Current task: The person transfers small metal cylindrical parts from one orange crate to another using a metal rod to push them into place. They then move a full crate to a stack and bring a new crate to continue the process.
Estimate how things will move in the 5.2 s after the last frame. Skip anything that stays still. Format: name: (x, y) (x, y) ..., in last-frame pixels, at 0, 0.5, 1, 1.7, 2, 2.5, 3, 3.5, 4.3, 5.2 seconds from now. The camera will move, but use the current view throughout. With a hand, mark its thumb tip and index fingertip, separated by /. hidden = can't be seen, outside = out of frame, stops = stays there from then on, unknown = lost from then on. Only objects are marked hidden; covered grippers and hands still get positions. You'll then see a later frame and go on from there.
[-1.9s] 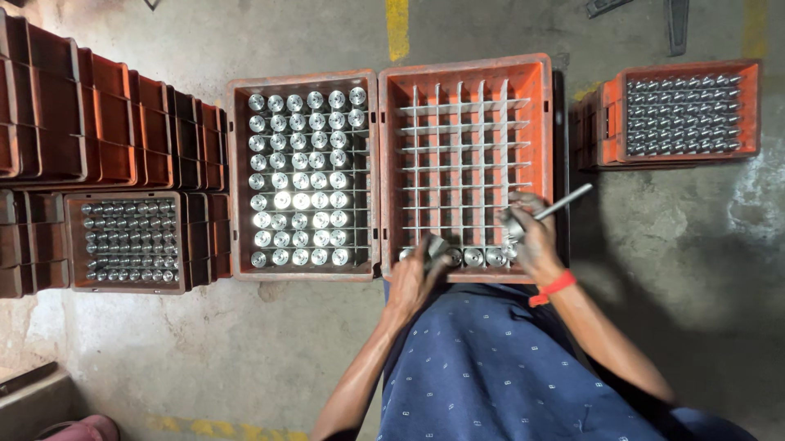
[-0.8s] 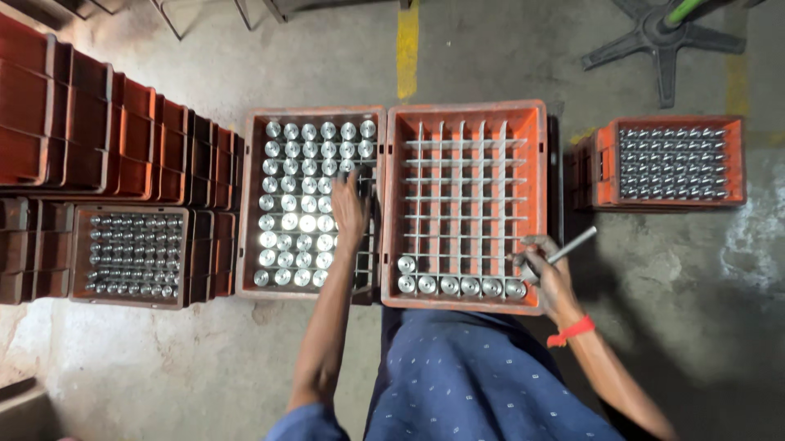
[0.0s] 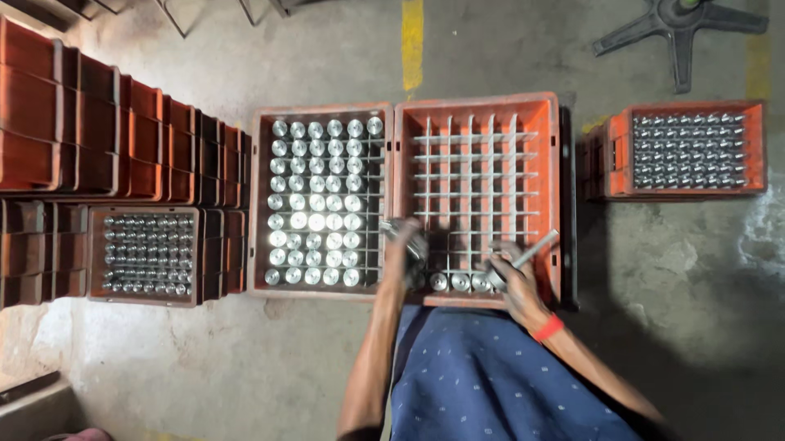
metal rod gauge with pronged head: (521, 260) (502, 265) (547, 254) (547, 289) (536, 280) (508, 259) (546, 252) (540, 268) (508, 252) (560, 257)
shiny metal cylinder: (402, 235) (472, 289) (436, 265) stops
shiny metal cylinder: (374, 126) (374, 126) (374, 126) (374, 126) (347, 161) (471, 286) (460, 267) (457, 260) stops
shiny metal cylinder: (350, 258) (350, 258) (350, 258) (350, 258) (350, 258) (350, 258) (350, 258) (351, 258) (453, 283) (481, 263)
left hand: (421, 232)/(417, 236) (485, 306)/(477, 287) (417, 284)/(431, 258) (385, 130)/(363, 113) (353, 171)/(346, 160) (482, 299)/(471, 274) (446, 291)/(455, 258) (357, 269)/(343, 251) (465, 291)/(459, 275) (457, 291)/(473, 265)
right hand: (493, 257)/(492, 247) (470, 262)/(467, 255) (522, 244)/(522, 237) (521, 278)/(519, 270) (510, 271)/(509, 262) (480, 253)/(479, 246) (520, 242)/(519, 235) (515, 258)/(514, 251) (478, 250)/(477, 240) (537, 246)/(537, 236)

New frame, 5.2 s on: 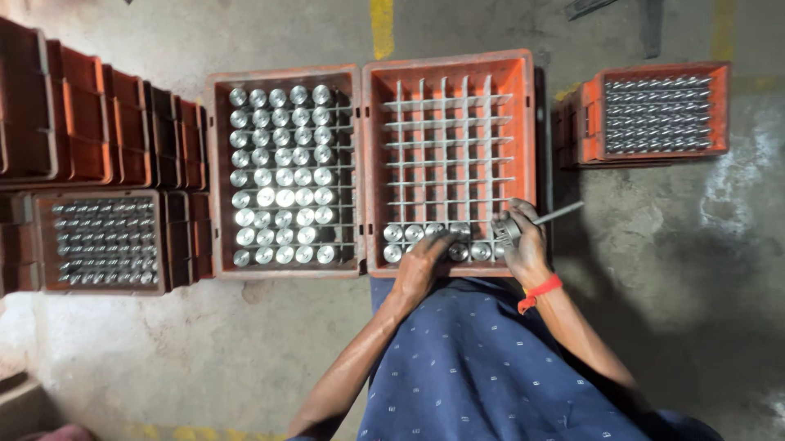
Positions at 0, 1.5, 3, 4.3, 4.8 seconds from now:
metal rod gauge with pronged head: (536, 222) (488, 228) (505, 234) (571, 240) (530, 258)
shiny metal cylinder: (326, 254) (456, 257) hidden (478, 231) (478, 231)
shiny metal cylinder: (324, 214) (324, 214) (336, 215) (492, 244) (498, 236)
left hand: (435, 262)/(449, 234) (472, 270)/(458, 248) (367, 216)/(359, 221) (444, 248)/(446, 238) (355, 243)/(351, 236)
right hand: (513, 212)/(513, 203) (459, 223)/(454, 218) (477, 228)/(475, 221) (543, 226)/(543, 219) (503, 259)/(498, 236)

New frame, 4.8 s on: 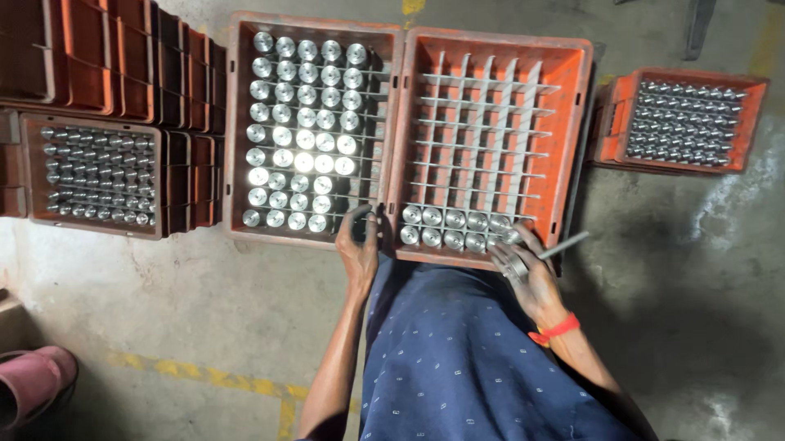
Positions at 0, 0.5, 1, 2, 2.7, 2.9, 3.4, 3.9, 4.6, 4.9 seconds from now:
metal rod gauge with pronged head: (543, 255) (517, 254) (497, 234) (554, 189) (530, 224) (529, 233) (506, 199) (524, 192) (537, 226) (529, 235)
shiny metal cylinder: (345, 165) (351, 166) (338, 177) (418, 195) stops
shiny metal cylinder: (347, 145) (347, 145) (347, 145) (347, 145) (351, 141) (333, 162) (461, 231) (463, 230) (437, 193) (437, 193)
left hand: (371, 216)/(367, 208) (361, 178)/(345, 156) (375, 187)/(370, 176) (419, 211)/(411, 183) (364, 145)/(341, 126) (356, 168)/(333, 149) (470, 244)/(461, 225) (473, 242)/(459, 217) (363, 127)/(341, 106) (362, 133)/(338, 116)
right hand: (515, 252)/(514, 228) (502, 241)/(488, 235) (478, 220)/(469, 213) (528, 178)/(528, 167) (508, 212)/(507, 205) (505, 220)/(504, 211) (477, 192)/(475, 185) (500, 185)/(498, 177) (514, 214)/(513, 206) (506, 222)/(504, 215)

